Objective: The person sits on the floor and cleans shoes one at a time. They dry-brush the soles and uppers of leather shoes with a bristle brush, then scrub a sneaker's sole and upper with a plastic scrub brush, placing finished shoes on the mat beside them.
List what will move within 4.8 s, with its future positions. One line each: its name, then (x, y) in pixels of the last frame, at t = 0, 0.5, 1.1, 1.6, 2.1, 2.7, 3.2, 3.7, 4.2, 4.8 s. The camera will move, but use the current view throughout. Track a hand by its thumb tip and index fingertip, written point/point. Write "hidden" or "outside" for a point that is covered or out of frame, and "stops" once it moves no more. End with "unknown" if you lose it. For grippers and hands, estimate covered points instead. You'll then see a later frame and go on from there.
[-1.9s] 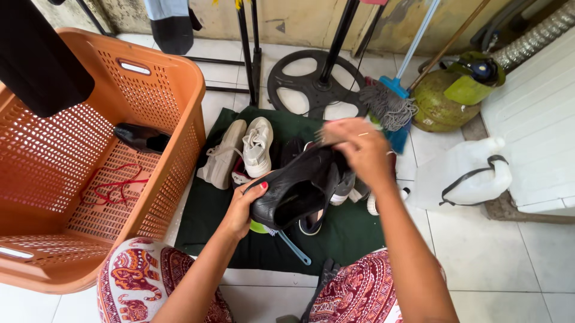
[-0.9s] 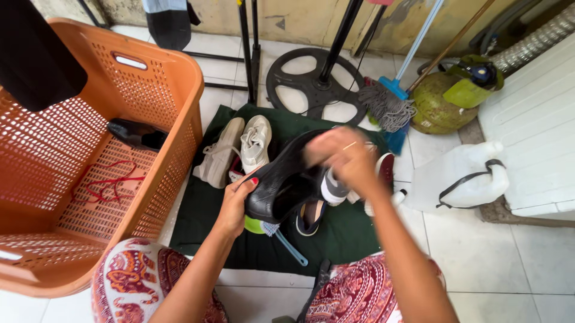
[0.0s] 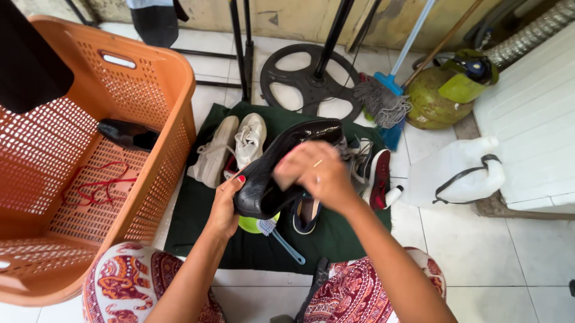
black leather shoe: (274, 166) (277, 155) (273, 183) (277, 187) (274, 173) (262, 153) (273, 160) (265, 155) (251, 158) (249, 170)
wooden bristle brush: (287, 175) (261, 189) (291, 157) (301, 147) (293, 144) (276, 154) (304, 125) (317, 131) (270, 148) (253, 153)
left hand: (242, 178)/(255, 167) (241, 171)/(256, 168) (254, 182)/(263, 171) (253, 188)/(263, 176) (239, 180)/(252, 168) (221, 171)/(237, 161) (221, 167)/(243, 159) (218, 166)/(252, 163) (224, 165)/(252, 162) (231, 170)/(250, 171)
right hand: (308, 170)/(294, 158) (281, 188)/(271, 172) (296, 168)/(286, 148) (298, 160)/(296, 139) (303, 150)/(304, 131) (287, 161)/(283, 150) (306, 138)/(310, 118) (310, 133)/(322, 113) (277, 155)/(286, 137) (261, 173)/(255, 158)

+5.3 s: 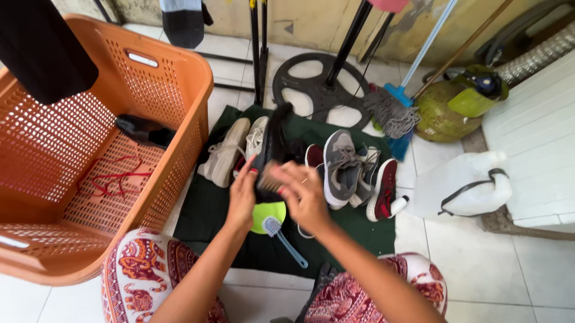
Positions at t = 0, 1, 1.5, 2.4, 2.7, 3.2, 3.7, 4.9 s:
black leather shoe: (273, 148) (296, 151) (285, 156) (295, 155) (280, 155) (283, 153) (277, 147) (269, 149)
wooden bristle brush: (270, 178) (278, 177) (313, 145) (367, 112) (308, 134) (328, 125) (342, 121) (275, 172)
left hand: (256, 172)/(259, 155) (254, 172)/(268, 161) (244, 165)/(262, 154) (242, 166)/(261, 154) (229, 159)/(264, 160) (239, 167)/(269, 166) (235, 163)/(265, 163) (231, 164)/(263, 165)
right hand: (284, 189)/(276, 170) (302, 178)/(293, 167) (324, 161)/(319, 146) (361, 126)/(369, 107) (327, 148)/(326, 132) (334, 140)/(339, 123) (338, 139)/(347, 118) (293, 175)/(295, 156)

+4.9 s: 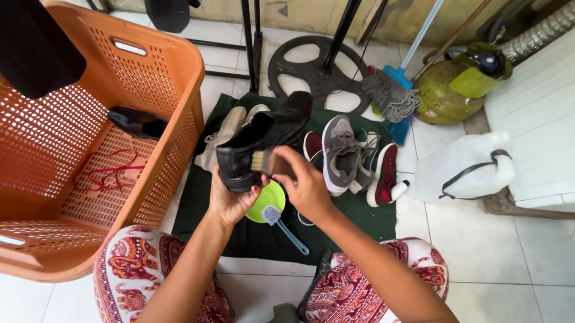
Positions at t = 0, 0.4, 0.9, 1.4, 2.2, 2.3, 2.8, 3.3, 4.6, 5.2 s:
black leather shoe: (263, 139) (266, 137) (253, 140) (245, 124) (289, 143) (288, 145) (289, 156) (269, 136) (268, 152) (263, 141)
wooden bristle brush: (270, 162) (248, 181) (264, 161) (267, 169) (324, 110) (316, 122) (318, 116) (308, 132) (308, 133) (277, 156)
left hand: (224, 155)/(258, 156) (226, 158)/(261, 158) (226, 157)/(251, 156) (239, 150)/(230, 133) (253, 162)/(263, 146) (252, 161)/(263, 146) (253, 162)/(267, 149) (225, 153)/(242, 141) (227, 151)/(265, 157) (222, 151)/(259, 155)
right hand: (289, 166)/(290, 145) (271, 174)/(273, 151) (280, 174)/(276, 155) (279, 179)/(265, 162) (324, 127)/(329, 98) (320, 136)/(322, 110) (324, 130)/(333, 108) (314, 140)/(323, 118) (309, 145)/(328, 122) (300, 163)/(294, 149)

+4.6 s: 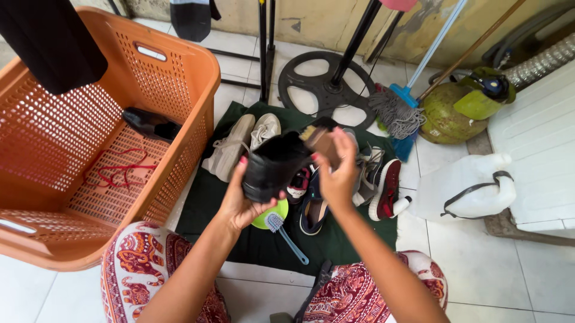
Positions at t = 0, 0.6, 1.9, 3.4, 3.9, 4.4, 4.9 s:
black leather shoe: (280, 160) (276, 149) (278, 152) (294, 163) (295, 157) (292, 155) (279, 157)
wooden bristle brush: (321, 144) (290, 164) (265, 190) (337, 126) (360, 125) (348, 126) (318, 140)
left hand: (241, 157)/(277, 165) (236, 157)/(271, 163) (249, 165)/(275, 172) (262, 170)/(274, 161) (250, 164)/(272, 167) (245, 160)/(282, 167) (241, 163)/(281, 168)
right hand: (320, 155)/(341, 134) (311, 172)/(307, 158) (287, 190)/(280, 171) (331, 135)/(343, 112) (355, 128)/(371, 109) (350, 128)/(363, 108) (329, 152)/(331, 130)

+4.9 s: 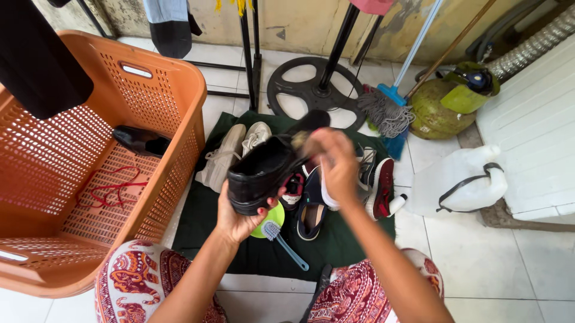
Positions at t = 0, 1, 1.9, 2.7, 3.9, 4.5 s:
black leather shoe: (271, 163) (266, 152) (276, 169) (289, 181) (291, 183) (281, 178)
wooden bristle brush: (307, 144) (271, 177) (314, 145) (333, 142) (325, 140) (297, 164)
left hand: (234, 172)/(274, 174) (228, 168)/(266, 168) (241, 172)/(279, 178) (265, 190)/(275, 185) (277, 203)/(278, 180) (260, 182)/(265, 174)
right hand: (319, 154)/(320, 133) (297, 181)/(289, 170) (321, 157)/(328, 134) (332, 155)/(331, 135) (321, 148)/(326, 127) (299, 169)/(295, 150)

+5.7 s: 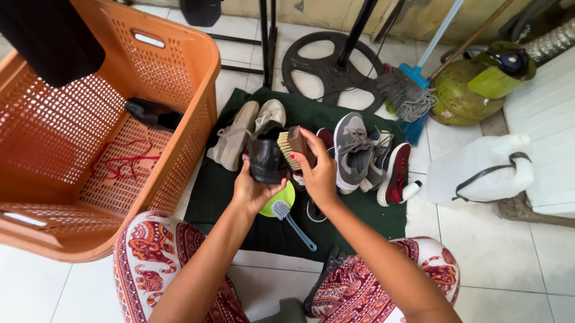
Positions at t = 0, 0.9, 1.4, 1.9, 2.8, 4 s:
black leather shoe: (268, 153) (273, 77) (296, 115) (288, 127) (299, 141) (295, 144)
wooden bristle brush: (294, 148) (330, 123) (340, 105) (349, 104) (348, 108) (310, 144)
left hand: (248, 158)/(275, 157) (238, 82)/(283, 86) (260, 120)/(299, 128) (249, 132)/(286, 138) (265, 138)/(282, 136) (273, 147)/(287, 132)
right hand: (293, 156)/(302, 134) (342, 120)/(333, 109) (342, 115)/(357, 94) (343, 111)/(354, 96) (352, 117)/(360, 101) (335, 149)/(332, 133)

